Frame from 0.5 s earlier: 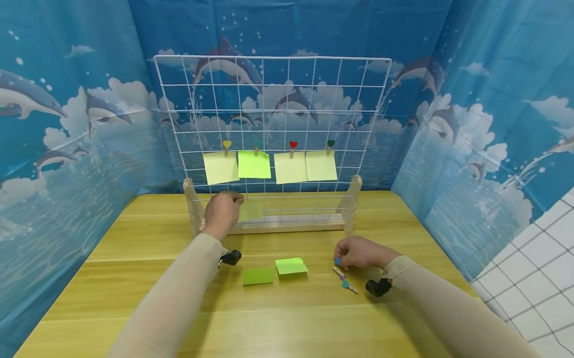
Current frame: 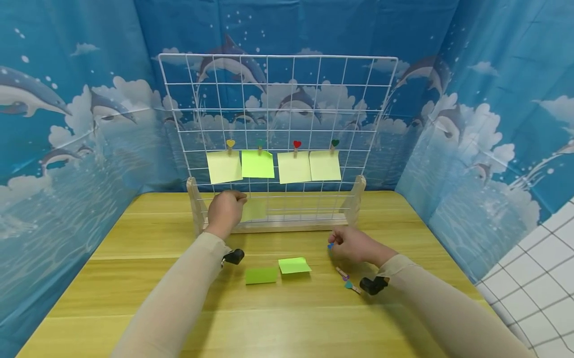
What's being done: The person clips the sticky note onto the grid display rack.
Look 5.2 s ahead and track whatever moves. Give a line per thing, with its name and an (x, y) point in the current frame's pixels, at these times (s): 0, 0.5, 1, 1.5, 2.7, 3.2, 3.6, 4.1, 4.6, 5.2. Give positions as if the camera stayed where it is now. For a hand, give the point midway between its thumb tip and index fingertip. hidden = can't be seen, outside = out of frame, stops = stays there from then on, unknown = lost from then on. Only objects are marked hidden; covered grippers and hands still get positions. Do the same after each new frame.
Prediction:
wooden clip with blue heart: (331, 246) (307, 226) (283, 208) (269, 199) (257, 195) stops
right hand: (340, 248) (314, 224) (292, 207) (278, 197) (266, 195) (265, 195) (265, 195) (264, 193) (264, 194) (274, 199)

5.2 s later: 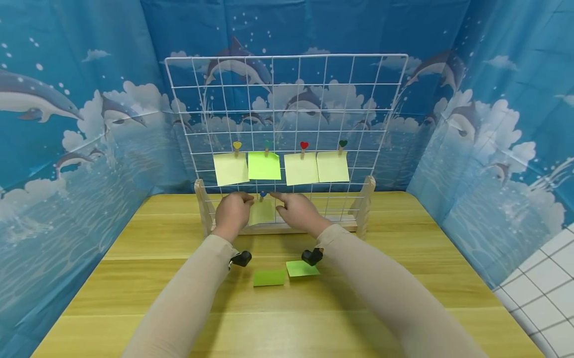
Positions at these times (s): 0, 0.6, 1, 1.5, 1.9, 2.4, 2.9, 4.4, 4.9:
left hand: (263, 200) (263, 200) (263, 200) (263, 200) (263, 199) (263, 198) (258, 201) (264, 244) (265, 252)
right hand: (281, 200) (311, 217) (324, 226) (331, 233) (337, 236) (347, 243) (352, 253) (354, 259) (355, 261)

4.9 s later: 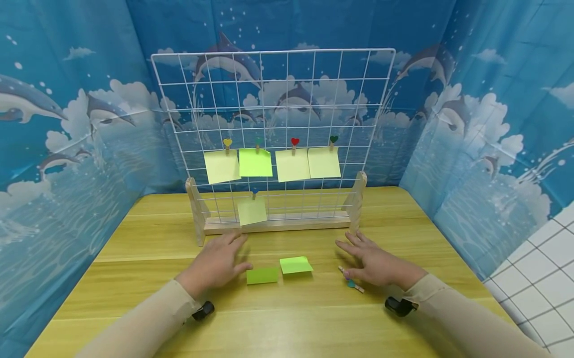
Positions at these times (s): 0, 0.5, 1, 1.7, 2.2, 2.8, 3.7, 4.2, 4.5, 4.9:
bright green sticky note: (262, 275) (262, 275) (262, 281) (263, 291) (264, 294) stops
left hand: (258, 250) (259, 257) (262, 264) (262, 276) (261, 281) (262, 284) (262, 288) (262, 290) (262, 291) (263, 286)

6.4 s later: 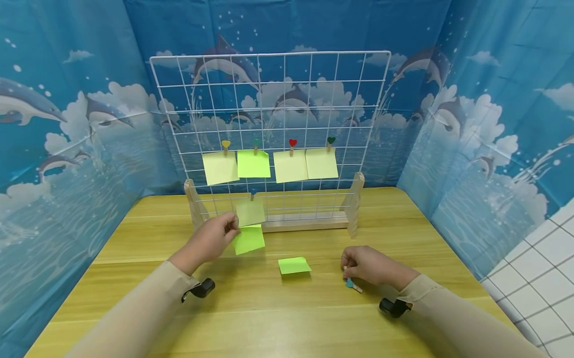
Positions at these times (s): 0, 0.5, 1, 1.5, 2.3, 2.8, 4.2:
bright green sticky note: (248, 239) (259, 226) (268, 225) (274, 221) (275, 214) (276, 213) (280, 210)
wooden clip with purple heart: (345, 271) (346, 274) (345, 272) (342, 258) (342, 252) (341, 241) (338, 241)
left hand: (247, 231) (255, 219) (267, 212) (274, 209) (277, 203) (277, 201) (281, 195)
right hand: (352, 272) (351, 271) (353, 267) (354, 255) (351, 257) (349, 243) (344, 241)

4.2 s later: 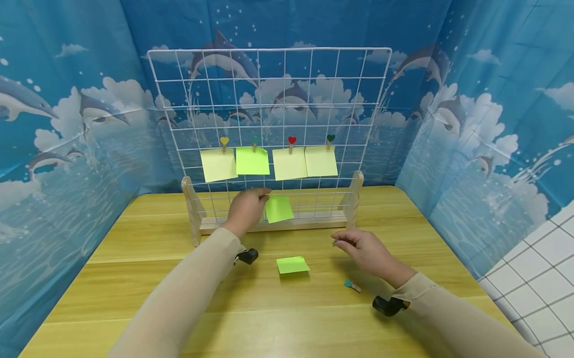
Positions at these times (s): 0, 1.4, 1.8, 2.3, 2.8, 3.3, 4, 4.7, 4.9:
wooden clip with purple heart: (337, 241) (293, 200) (293, 198) (293, 197) (292, 197) (290, 197) stops
right hand: (343, 240) (296, 198) (297, 195) (299, 194) (298, 196) (296, 195) stops

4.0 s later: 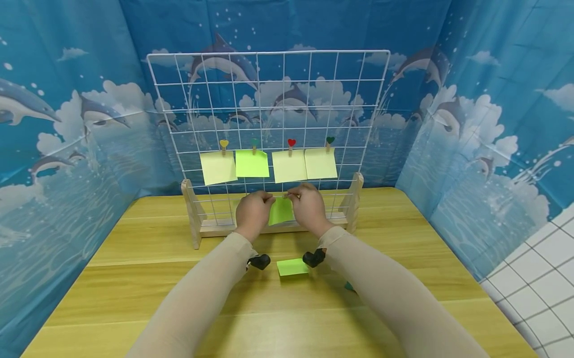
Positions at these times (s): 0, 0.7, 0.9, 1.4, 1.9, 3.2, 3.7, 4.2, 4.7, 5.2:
left hand: (283, 197) (283, 197) (284, 197) (283, 198) (283, 198) (283, 197) (281, 198) (280, 199) (278, 199) (269, 205)
right hand: (296, 194) (295, 193) (295, 192) (295, 193) (295, 193) (295, 190) (296, 190) (296, 191) (300, 192) (321, 199)

